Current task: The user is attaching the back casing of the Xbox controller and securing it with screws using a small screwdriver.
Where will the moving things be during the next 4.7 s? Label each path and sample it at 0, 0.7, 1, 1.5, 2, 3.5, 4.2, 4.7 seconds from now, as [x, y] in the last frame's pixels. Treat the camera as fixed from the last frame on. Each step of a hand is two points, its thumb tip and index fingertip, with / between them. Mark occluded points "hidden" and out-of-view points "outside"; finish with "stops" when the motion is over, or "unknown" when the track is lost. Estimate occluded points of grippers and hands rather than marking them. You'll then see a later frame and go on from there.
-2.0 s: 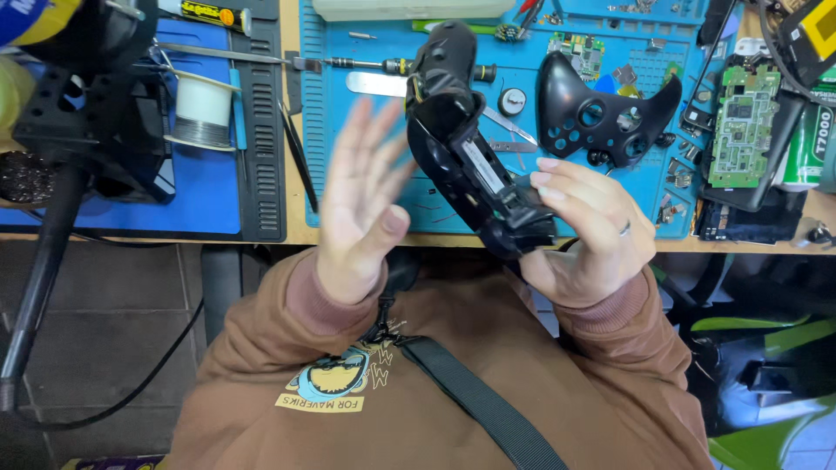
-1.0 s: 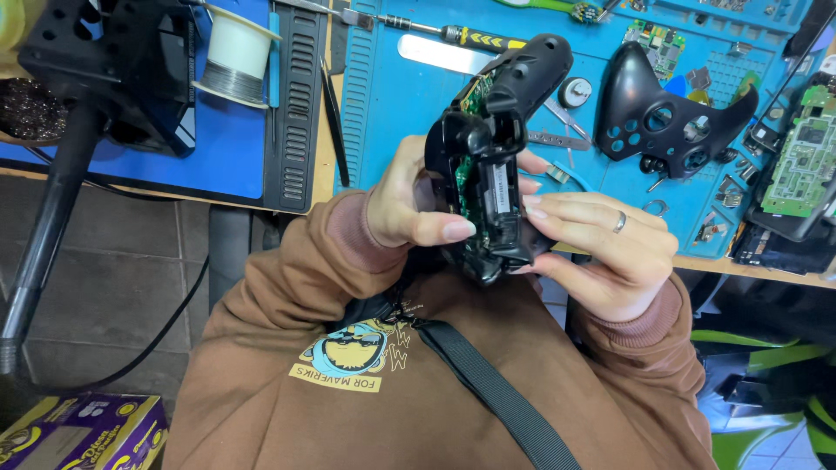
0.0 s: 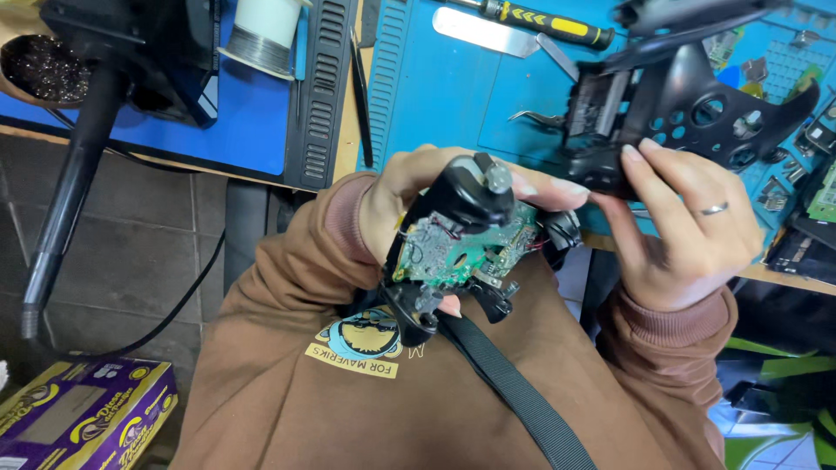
black controller back shell with battery bay: [620, 102] [517, 87] stops
controller body with green circuit board: [468, 248] [384, 243] [428, 250] [500, 304] [508, 306] [499, 314] [510, 340] [483, 326]
left hand: [453, 317]/[509, 190] [326, 315]/[433, 209] [418, 349]/[470, 209] [484, 346]/[520, 286] [511, 358]/[528, 279] [490, 340]/[511, 340] [485, 437]/[493, 441] [523, 368]/[475, 328]
right hand: [600, 185]/[630, 163] [509, 172]/[529, 150] [555, 185]/[545, 137] [550, 338]/[573, 318] [568, 323]/[587, 315] [575, 325]/[576, 317] [584, 340]/[586, 323] [573, 354]/[594, 321]

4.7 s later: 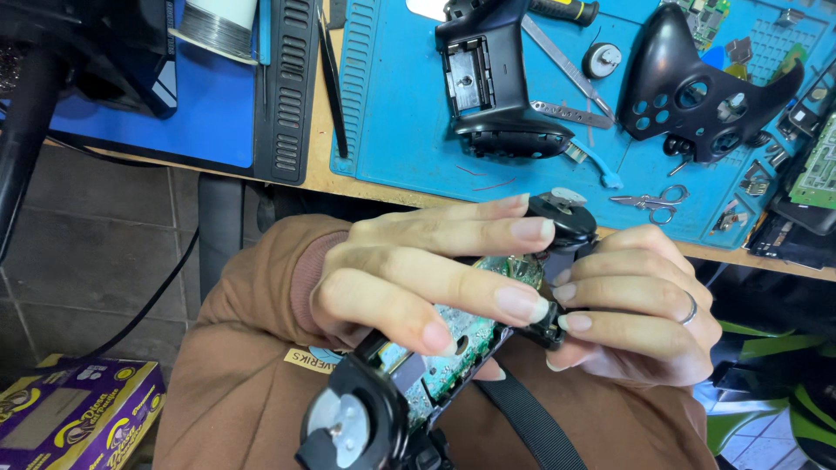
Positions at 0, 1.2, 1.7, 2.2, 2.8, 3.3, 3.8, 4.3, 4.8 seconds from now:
controller body with green circuit board: [460, 333] [470, 342] [460, 279] [501, 286] [517, 326] [525, 345] [521, 338] [479, 299] [482, 308]
left hand: [502, 377]/[445, 343] [468, 363]/[448, 366] [486, 339]/[446, 269] [533, 326]/[510, 296] [521, 423]/[526, 424] [520, 450]/[536, 454] [500, 437]/[516, 443] [486, 369]/[502, 268] [501, 370]/[500, 292]
right hand: [555, 358]/[576, 322] [557, 349]/[571, 320] [548, 314]/[582, 273] [543, 285]/[571, 264] [579, 288]/[576, 281] [603, 309]/[560, 300] [591, 316]/[558, 312] [547, 382]/[610, 210] [550, 376]/[625, 217]

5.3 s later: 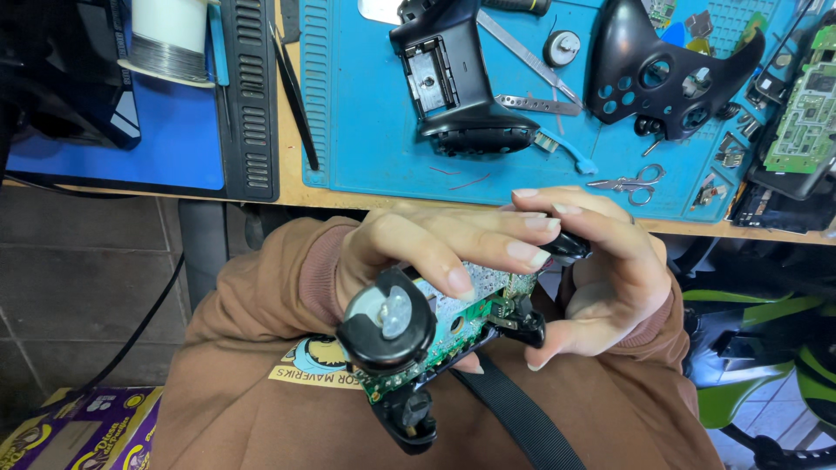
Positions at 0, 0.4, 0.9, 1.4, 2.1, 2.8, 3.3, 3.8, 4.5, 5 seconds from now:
black controller back shell with battery bay: [452, 73] [452, 73] [452, 73] [452, 73] [477, 133] [567, 173] [546, 246] [546, 262] [526, 249] [509, 249]
controller body with green circuit board: [457, 313] [450, 250] [458, 157] [351, 160] [290, 180] [342, 228] [375, 269] [381, 283] [367, 262] [414, 195]
black controller front faceplate: [671, 72] [671, 72] [679, 73] [708, 57] [685, 67] stops
left hand: [475, 377]/[456, 291] [463, 341]/[458, 210] [449, 237]/[488, 100] [311, 245]/[385, 81] [251, 271]/[327, 90] [325, 334]/[361, 139] [354, 375]/[442, 190] [357, 396]/[432, 217] [344, 357]/[421, 176] [411, 259]/[455, 145]
right hand: [536, 369]/[572, 222] [562, 334]/[636, 130] [633, 131]/[681, 46] [665, 111]/[718, 32] [566, 173]/[510, 156] [619, 190]/[606, 179] [601, 244]/[606, 204] [579, 266]/[598, 261] [555, 251]/[588, 236] [546, 226]/[487, 188]

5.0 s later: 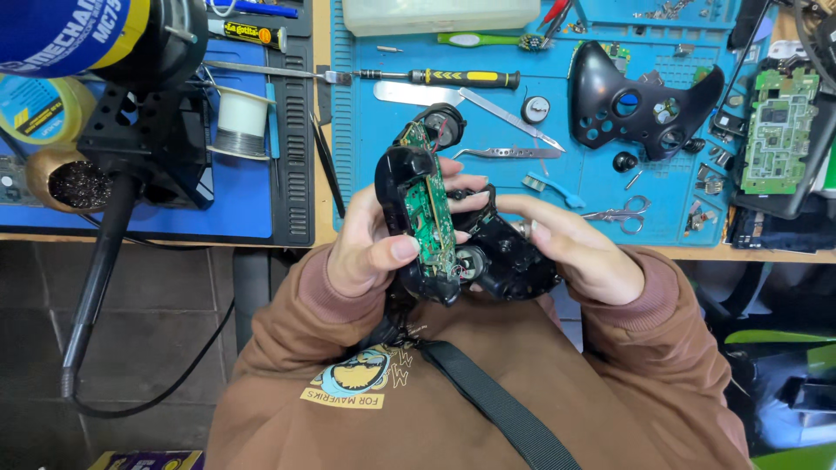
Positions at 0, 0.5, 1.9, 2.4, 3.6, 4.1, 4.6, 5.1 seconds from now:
black controller back shell with battery bay: [503, 251] [518, 245] [507, 195] [511, 192] [509, 185] [513, 184] [502, 193] [483, 178]
controller body with green circuit board: [421, 209] [412, 219] [461, 205] [462, 203] [462, 194] [464, 193] [461, 210] [453, 195]
left hand: [418, 252]/[453, 173] [396, 268]/[448, 177] [462, 284]/[481, 182] [467, 276]/[482, 173] [467, 267]/[480, 155] [466, 270]/[484, 158] [471, 288]/[475, 168] [461, 267]/[475, 180]
right hand: [534, 232]/[488, 211] [554, 278]/[502, 192] [484, 239]/[508, 169] [485, 238]/[519, 166] [486, 234]/[532, 153] [487, 237]/[533, 134] [500, 248]/[513, 158] [477, 235]/[507, 142]

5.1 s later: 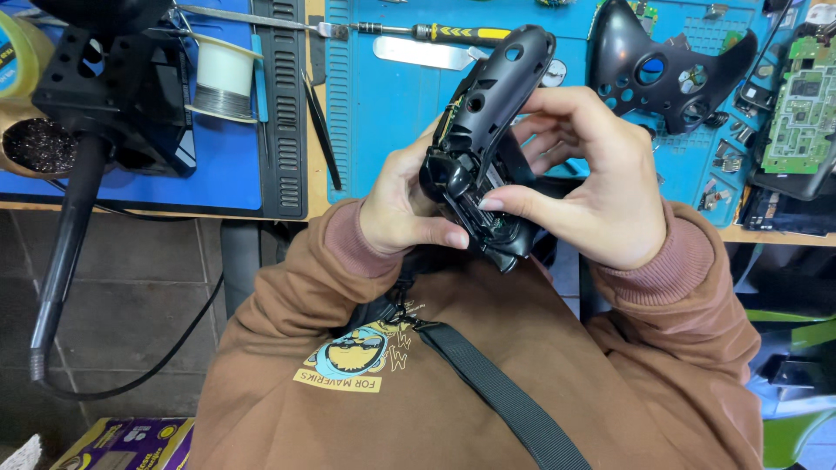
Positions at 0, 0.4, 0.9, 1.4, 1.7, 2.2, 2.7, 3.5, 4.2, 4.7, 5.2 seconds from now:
black controller back shell with battery bay: [496, 150] [492, 145] [491, 148] [465, 164] [481, 178] [483, 177] [485, 164] [550, 180] [545, 168] [484, 172] [479, 163]
controller body with green circuit board: [457, 170] [452, 167] [453, 164] [430, 190] [431, 202] [429, 208] [441, 191] [443, 205] [441, 200] [445, 184] [441, 172]
left hand: [464, 247]/[482, 153] [465, 239]/[477, 149] [464, 237]/[473, 160] [447, 254]/[456, 159] [445, 278]/[460, 167] [441, 297]/[466, 178] [444, 261]/[453, 156] [459, 332]/[432, 165] [454, 331]/[420, 178] [450, 275]/[453, 168] [454, 244]/[471, 157]
right hand: [483, 214]/[521, 110] [482, 205]/[530, 102] [488, 205]/[526, 125] [525, 272]/[523, 225] [542, 296]/[539, 241] [537, 306]/[541, 251] [534, 288]/[549, 219] [540, 303]/[553, 238] [525, 292]/[519, 265] [524, 271]/[518, 230] [526, 271]/[512, 215]

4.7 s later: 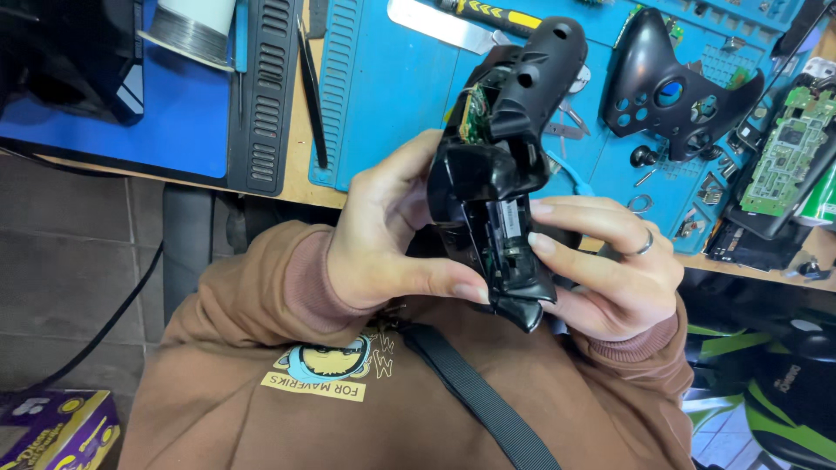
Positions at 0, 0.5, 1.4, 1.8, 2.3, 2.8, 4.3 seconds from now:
black controller back shell with battery bay: [520, 183] [517, 172] [553, 211] [553, 214] [539, 184] [569, 199] [553, 218]
controller body with green circuit board: [473, 189] [472, 176] [488, 213] [482, 222] [488, 196] [525, 209] [509, 209]
left hand: [481, 299]/[489, 174] [485, 263]/[505, 163] [445, 234]/[566, 204] [441, 247]/[567, 201] [491, 286]/[508, 180] [506, 297]/[549, 192] [503, 191]/[525, 106]
right hand: [539, 292]/[539, 248] [551, 298]/[540, 234] [511, 352]/[563, 296] [505, 360]/[558, 304] [617, 313]/[585, 265] [547, 255]/[585, 161] [533, 195]/[600, 127]

